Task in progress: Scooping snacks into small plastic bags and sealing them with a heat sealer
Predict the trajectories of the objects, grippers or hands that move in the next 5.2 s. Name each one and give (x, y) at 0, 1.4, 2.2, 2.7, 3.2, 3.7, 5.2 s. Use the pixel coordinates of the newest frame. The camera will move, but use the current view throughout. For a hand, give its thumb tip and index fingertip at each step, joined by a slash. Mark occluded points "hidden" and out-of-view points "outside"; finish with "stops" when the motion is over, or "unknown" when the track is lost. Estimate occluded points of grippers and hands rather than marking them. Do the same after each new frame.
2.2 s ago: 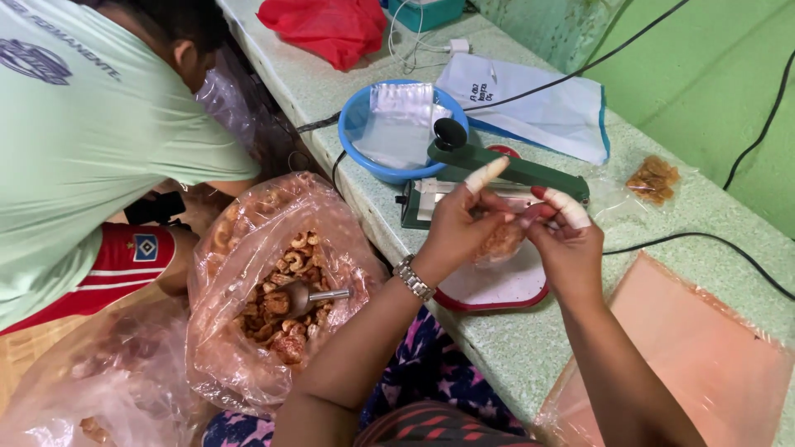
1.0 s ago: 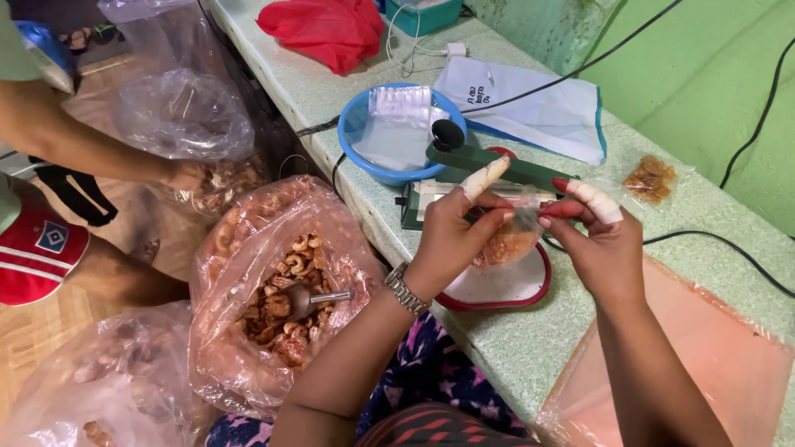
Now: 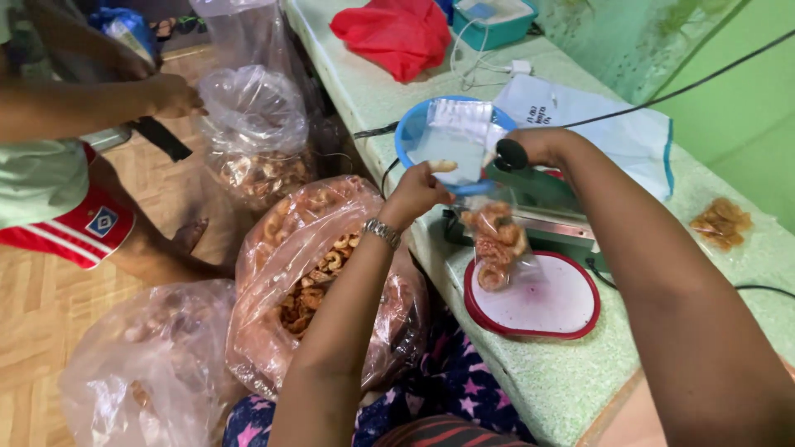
small clear bag of snacks: (496, 238) (516, 243) (519, 238) (519, 232) (523, 243) (522, 236) outside
left hand: (453, 196)/(451, 166) (534, 117)/(521, 133) (526, 101)/(519, 133) (515, 97)/(519, 107) (478, 214)/(477, 219) (515, 260)/(494, 209) (441, 140)/(443, 116)
right hand: (506, 170)/(496, 170) (533, 173)/(529, 178) (536, 167)/(533, 169) (537, 164)/(530, 159) (602, 193)/(597, 188) (514, 286)/(529, 241) (675, 330)/(669, 307)

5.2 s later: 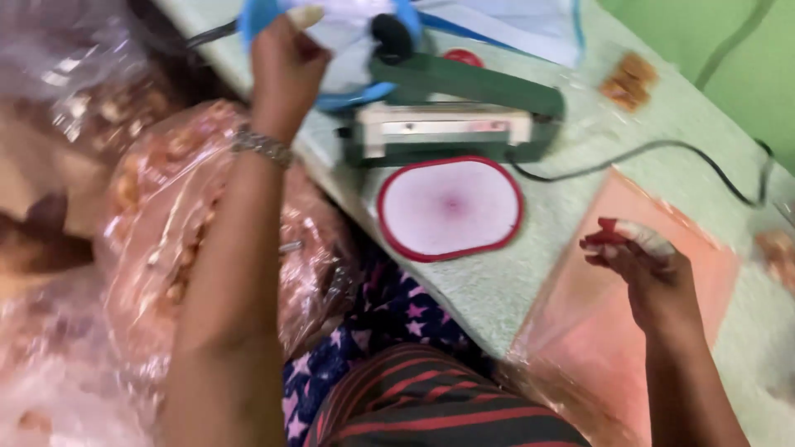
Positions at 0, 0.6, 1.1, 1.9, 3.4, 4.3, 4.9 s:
small clear plastic snack bag: hidden (290, 327) (216, 441) outside (165, 379) (201, 309) (192, 305)
metal scoop: (242, 254) (242, 254) (235, 267) (239, 286) (219, 271) (226, 300) (225, 289)
left hand: (324, 55)/(317, 18) (272, 309)/(244, 269) (192, 446)/(170, 422) outside (155, 358)/(145, 347) (198, 308)/(195, 307) (205, 299)/(196, 302)
right hand: (616, 251)/(610, 228) (293, 299)/(253, 231) (278, 257)/(280, 248) (268, 259)/(266, 258) (279, 297)/(270, 271) (297, 299)/(280, 274) (299, 274)/(302, 260)

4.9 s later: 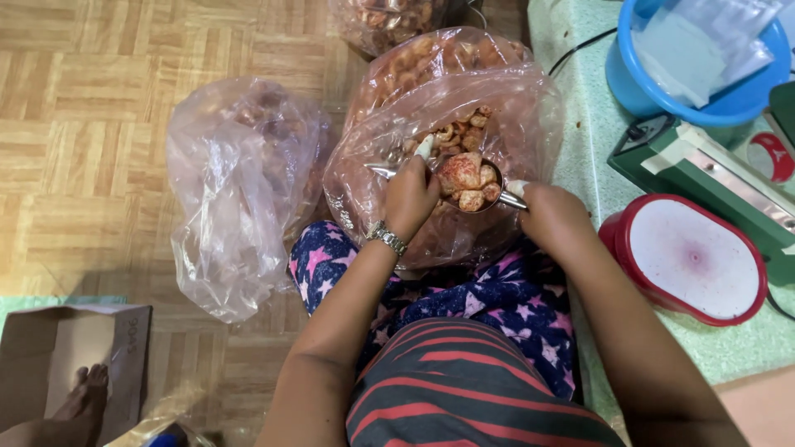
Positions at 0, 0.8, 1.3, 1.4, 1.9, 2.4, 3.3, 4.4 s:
small clear plastic snack bag: (422, 178) (436, 171) (424, 171) (422, 168) (436, 166) (432, 162) (382, 197) (437, 193)
metal scoop: (472, 183) (466, 177) (455, 177) (453, 175) (444, 199) stops
left hand: (435, 181)/(426, 178) (437, 179)/(430, 177) (417, 178)/(410, 156) (411, 175)/(404, 156) (433, 187)/(425, 183) (422, 204)/(416, 198) (371, 216)/(366, 173) (425, 209)/(438, 180)
right hand: (523, 214)/(528, 206) (503, 181)/(506, 173) (480, 185)/(493, 119) (485, 206)/(481, 185) (443, 176)/(454, 146) (436, 189)/(443, 167) (420, 148)/(425, 143) (450, 164)/(466, 139)

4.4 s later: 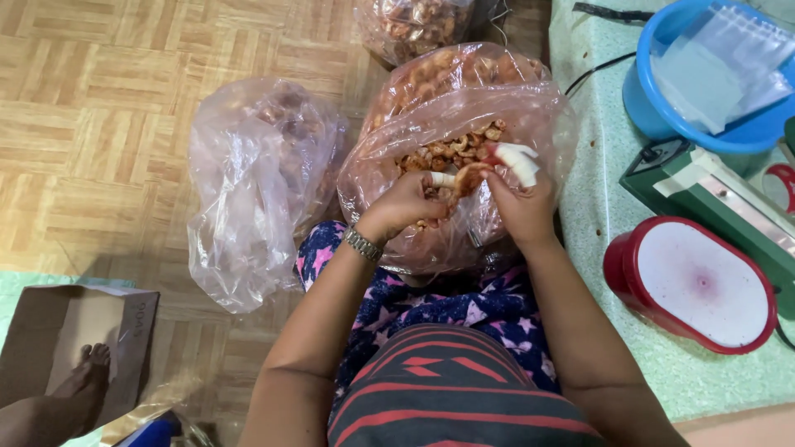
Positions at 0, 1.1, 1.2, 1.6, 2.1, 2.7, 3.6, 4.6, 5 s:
small clear plastic snack bag: (457, 199) (443, 220) (450, 215) (432, 199) (431, 208) (435, 216) (381, 212) (379, 192) (394, 184)
metal scoop: (475, 221) (475, 221) (475, 221) (475, 221) (475, 221) (470, 201) (466, 186) (438, 217) (437, 209)
left hand: (443, 213)/(458, 185) (424, 189)/(434, 176) (420, 167)/(425, 161) (429, 166)/(425, 138) (411, 196)/(428, 172) (424, 202)/(429, 148) (371, 216)/(365, 208) (362, 181)/(355, 178) (380, 175)/(372, 176)
right hand: (473, 170)/(491, 147) (452, 211)/(453, 194) (461, 202)/(463, 173) (454, 196)/(449, 188) (454, 197)/(434, 184) (440, 200)/(422, 195) (495, 203)/(496, 202) (478, 210)/(474, 207) (460, 230)/(457, 215)

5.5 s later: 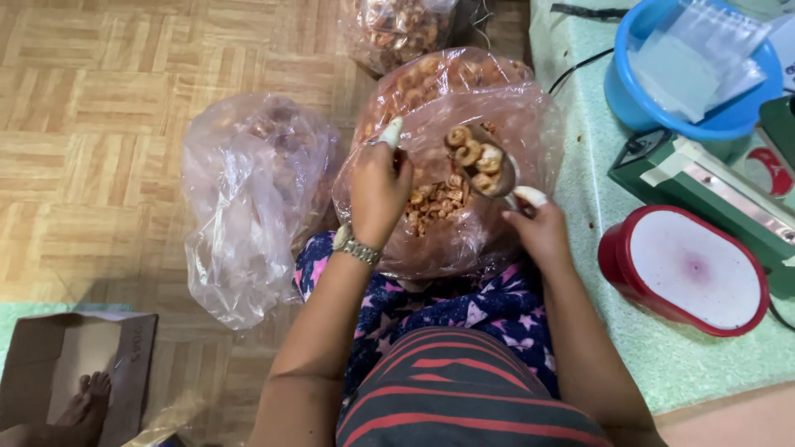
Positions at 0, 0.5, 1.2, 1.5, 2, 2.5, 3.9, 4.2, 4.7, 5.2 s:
small clear plastic snack bag: (420, 180) (448, 179) (421, 173) (433, 170) (538, 178) outside outside outside outside (708, 199)
metal scoop: (482, 164) (499, 176) (505, 181) (463, 175) (456, 185) stops
left hand: (410, 163)/(397, 162) (447, 167)/(435, 171) (401, 148)/(393, 146) (417, 153)/(409, 140) (515, 124)/(523, 78) outside outside outside (748, 136)/(760, 86) (632, 132)/(644, 97)
right hand: (501, 216)/(511, 193) (554, 209)/(569, 200) (549, 207)/(560, 197) (477, 197)/(482, 197) (555, 169)/(550, 138) outside outside outside outside (728, 118)/(702, 114)

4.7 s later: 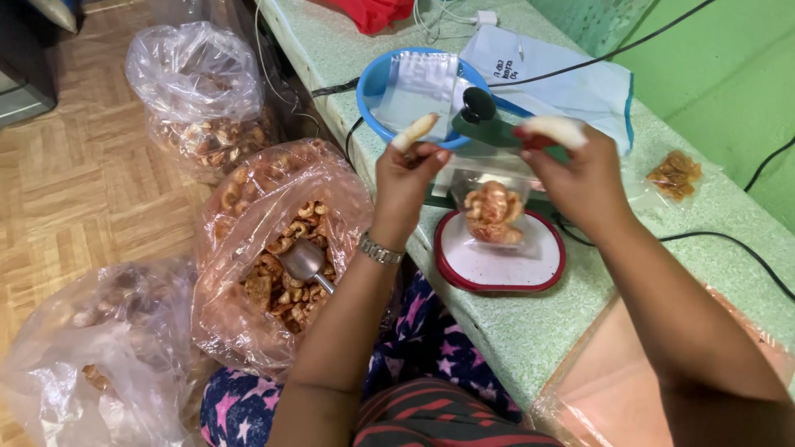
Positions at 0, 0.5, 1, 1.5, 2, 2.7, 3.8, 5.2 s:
small clear plastic snack bag: (493, 207) (459, 204) (515, 225) (508, 210) (511, 217) (514, 212) (510, 211) outside
green heat sealer: (509, 168) (509, 168) (509, 168) (517, 180) (523, 180) (524, 167) stops
left hand: (445, 156)/(432, 120) (392, 172)/(390, 142) (469, 155)/(481, 156) (476, 150)/(495, 130) (525, 97)/(494, 124) (518, 77)/(496, 122) (445, 127)/(448, 132) (426, 128)/(437, 123)
right hand: (526, 158)/(520, 128) (449, 136)/(435, 138) (529, 153)/(521, 146) (523, 152)/(506, 150) (523, 150)/(518, 158) (526, 146)/(517, 148) (559, 108)/(560, 88) (739, 290)/(718, 285)

